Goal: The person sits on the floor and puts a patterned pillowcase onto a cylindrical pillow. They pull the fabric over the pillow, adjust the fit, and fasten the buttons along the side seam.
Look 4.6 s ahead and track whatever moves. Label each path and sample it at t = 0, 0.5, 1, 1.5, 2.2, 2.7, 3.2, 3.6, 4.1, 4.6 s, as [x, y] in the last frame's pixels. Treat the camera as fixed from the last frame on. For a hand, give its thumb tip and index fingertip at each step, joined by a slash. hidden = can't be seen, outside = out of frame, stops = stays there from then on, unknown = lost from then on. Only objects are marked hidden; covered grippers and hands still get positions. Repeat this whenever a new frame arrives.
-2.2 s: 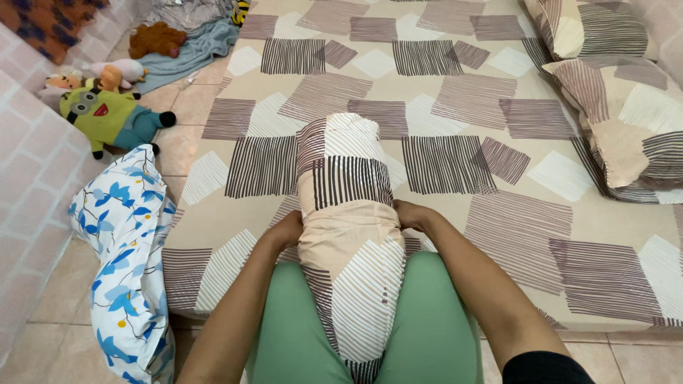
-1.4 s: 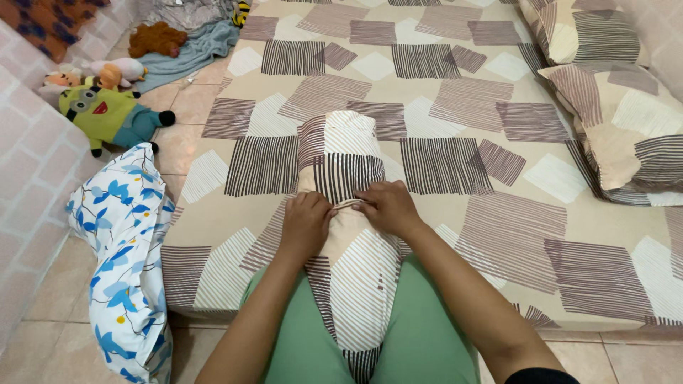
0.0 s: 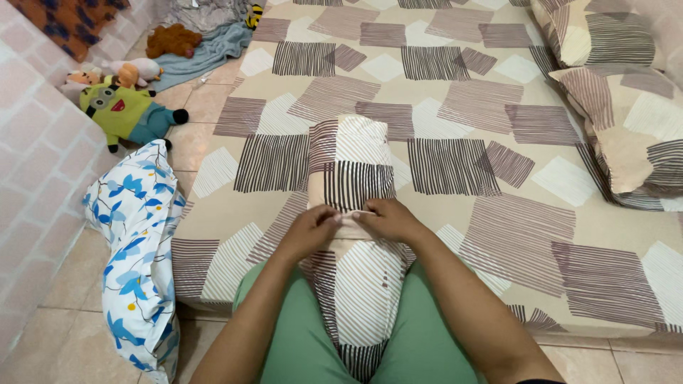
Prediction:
white cylindrical bolster pillow: [354, 245] [362, 242] [379, 241] [364, 229] [366, 237] [358, 237] [353, 252] [350, 221] [347, 228] [343, 220]
beige patterned bolster pillowcase: [353, 230] [362, 232] [379, 238] [364, 232] [366, 242] [358, 231] [353, 239] [350, 210] [346, 210] [343, 202]
left hand: [339, 217]/[337, 216] [327, 173]/[327, 175] [355, 232]/[335, 175] [336, 152]/[312, 89] [359, 141]/[338, 142] [336, 167]/[309, 154] [321, 232]/[329, 238] [327, 222]/[323, 214] [331, 228]/[321, 208] [327, 219]/[325, 219]
right hand: [355, 216]/[369, 223] [382, 210]/[401, 226] [431, 160]/[443, 118] [408, 164]/[423, 108] [403, 126]/[396, 114] [378, 156]/[401, 142] [374, 221]/[385, 223] [373, 214]/[378, 188] [344, 222]/[350, 203] [351, 214]/[352, 213]

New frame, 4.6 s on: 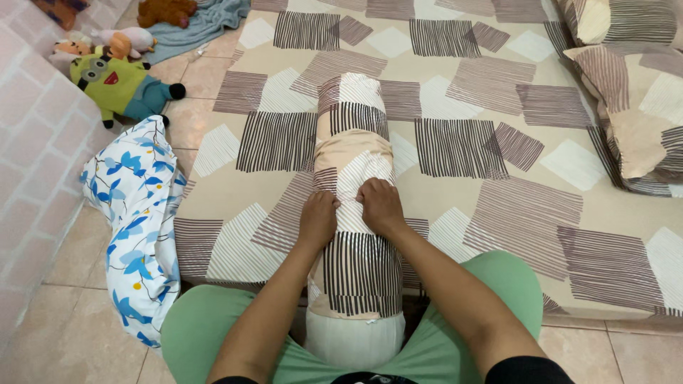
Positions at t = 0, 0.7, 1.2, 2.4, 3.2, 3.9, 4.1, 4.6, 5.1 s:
white cylindrical bolster pillow: [353, 205] [354, 217] [354, 217] [350, 207] [342, 205] [329, 192] [314, 194] [311, 193] [311, 201]
beige patterned bolster pillowcase: [353, 187] [355, 202] [354, 201] [351, 184] [343, 187] [330, 167] [312, 169] [308, 168] [311, 178]
left hand: [337, 203]/[335, 203] [346, 222]/[341, 225] [329, 223]/[319, 216] [308, 205]/[305, 202] [343, 198]/[335, 205] [287, 180]/[293, 202] [272, 190]/[277, 207] [300, 183]/[297, 181] [310, 196]/[303, 199]
right hand: [361, 199]/[362, 198] [355, 225]/[357, 224] [379, 217]/[386, 211] [395, 187]/[395, 188] [368, 206]/[370, 205] [324, 187]/[325, 180] [338, 189]/[338, 172] [321, 177]/[323, 175] [323, 201]/[325, 205]

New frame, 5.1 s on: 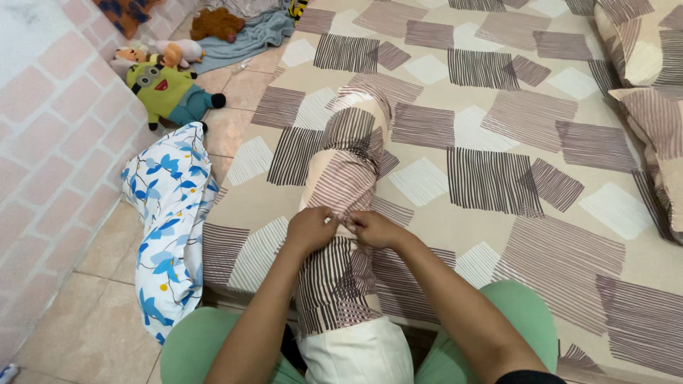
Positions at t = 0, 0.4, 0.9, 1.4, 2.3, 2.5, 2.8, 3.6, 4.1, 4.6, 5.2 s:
white cylindrical bolster pillow: [337, 224] [341, 225] [340, 227] [340, 234] [365, 230] [365, 228] [363, 225] [354, 227] stops
beige patterned bolster pillowcase: [339, 201] [341, 199] [340, 199] [344, 207] [368, 196] [366, 194] [364, 193] [352, 197] [358, 196] [353, 196] [355, 201]
left hand: [337, 219]/[329, 221] [347, 225]/[340, 215] [330, 219]/[329, 213] [342, 229]/[334, 231] [338, 226]/[334, 215] [351, 225]/[345, 206] [352, 222]/[350, 203] [351, 208]/[347, 214] [341, 214]/[342, 213] [355, 214]/[347, 217] [338, 218]/[325, 209]
right hand: [349, 226]/[351, 229] [349, 217]/[350, 213] [342, 223]/[347, 220] [346, 237]/[344, 236] [367, 226]/[361, 218] [376, 214]/[383, 204] [380, 213]/[383, 215] [371, 213]/[372, 213] [366, 209]/[369, 209] [364, 222]/[363, 219] [393, 209]/[392, 211]

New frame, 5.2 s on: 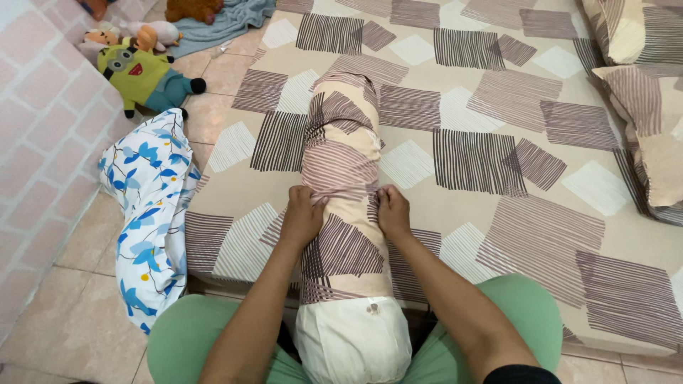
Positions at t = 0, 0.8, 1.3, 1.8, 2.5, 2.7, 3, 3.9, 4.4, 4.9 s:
white cylindrical bolster pillow: [344, 211] [355, 207] [356, 205] [346, 206] [348, 214] [350, 213] [360, 204] [348, 211] [349, 213] [345, 217]
beige patterned bolster pillowcase: [341, 182] [357, 176] [360, 175] [343, 176] [350, 183] [353, 182] [363, 172] [349, 182] [350, 182] [345, 179]
left hand: [325, 200]/[312, 191] [346, 197]/[342, 196] [347, 189]/[340, 188] [347, 204]/[338, 194] [356, 214]/[339, 203] [362, 212]/[346, 199] [342, 203]/[334, 191] [343, 200]/[332, 210] [336, 206]/[327, 204] [330, 216]/[321, 216]
right hand: [380, 190]/[379, 193] [366, 196]/[364, 187] [356, 194]/[362, 194] [368, 194]/[369, 189] [368, 205]/[371, 204] [375, 187]/[375, 190] [345, 197]/[352, 196] [348, 210]/[353, 217] [358, 216]/[361, 208] [364, 206]/[365, 203]

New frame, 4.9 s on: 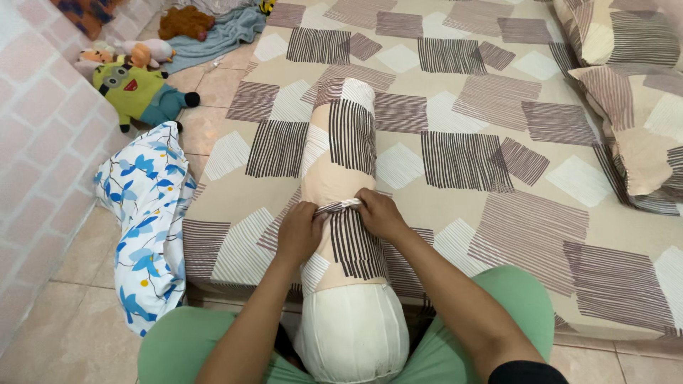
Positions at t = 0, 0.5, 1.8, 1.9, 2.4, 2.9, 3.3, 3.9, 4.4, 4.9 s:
white cylindrical bolster pillow: [340, 215] [343, 220] [359, 212] [359, 212] [350, 217] [346, 212] [348, 211] [346, 211] [348, 216] [346, 210]
beige patterned bolster pillowcase: [338, 179] [342, 188] [357, 177] [357, 177] [348, 185] [343, 180] [344, 177] [342, 179] [345, 183] [341, 176]
left hand: [325, 215]/[317, 215] [324, 216]/[318, 230] [346, 220]/[347, 213] [350, 220]/[346, 216] [345, 224]/[344, 217] [362, 237]/[345, 223] [330, 224]/[325, 220] [333, 229]/[335, 207] [339, 226]/[339, 221] [343, 218]/[333, 213]
right hand: [358, 205]/[359, 202] [357, 233]/[365, 222] [369, 224]/[379, 211] [374, 215]/[382, 209] [347, 225]/[354, 220] [367, 219]/[367, 211] [346, 218]/[347, 212] [350, 218]/[347, 207] [360, 236]/[375, 227] [355, 207]/[356, 201]

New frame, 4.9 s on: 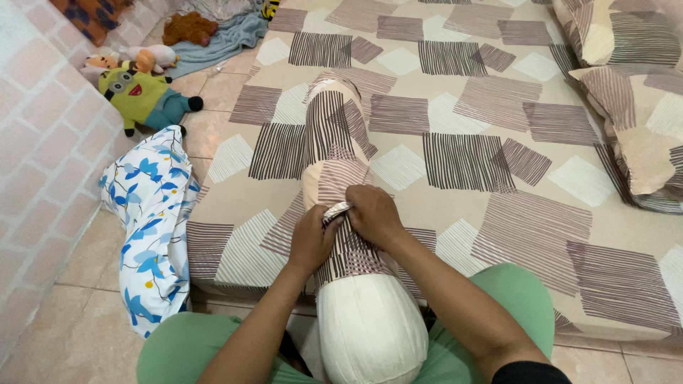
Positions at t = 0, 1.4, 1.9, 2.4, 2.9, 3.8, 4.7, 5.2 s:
white cylindrical bolster pillow: [344, 211] [338, 216] [342, 216] [341, 216] [338, 216] [337, 213] [348, 143] [347, 151]
beige patterned bolster pillowcase: [337, 177] [334, 179] [337, 180] [336, 179] [334, 180] [333, 178] [345, 109] [343, 117]
left hand: [341, 220]/[331, 214] [328, 228]/[331, 221] [332, 227]/[329, 220] [337, 228]/[328, 221] [338, 223]/[330, 216] [334, 258]/[316, 237] [341, 193]/[326, 175] [358, 238]/[337, 205]
right hand: [352, 208]/[353, 203] [350, 223]/[352, 221] [347, 236]/[348, 218] [344, 237]/[348, 210] [343, 233]/[348, 221] [360, 274]/[372, 227] [364, 201]/[371, 183] [368, 196]/[369, 186]

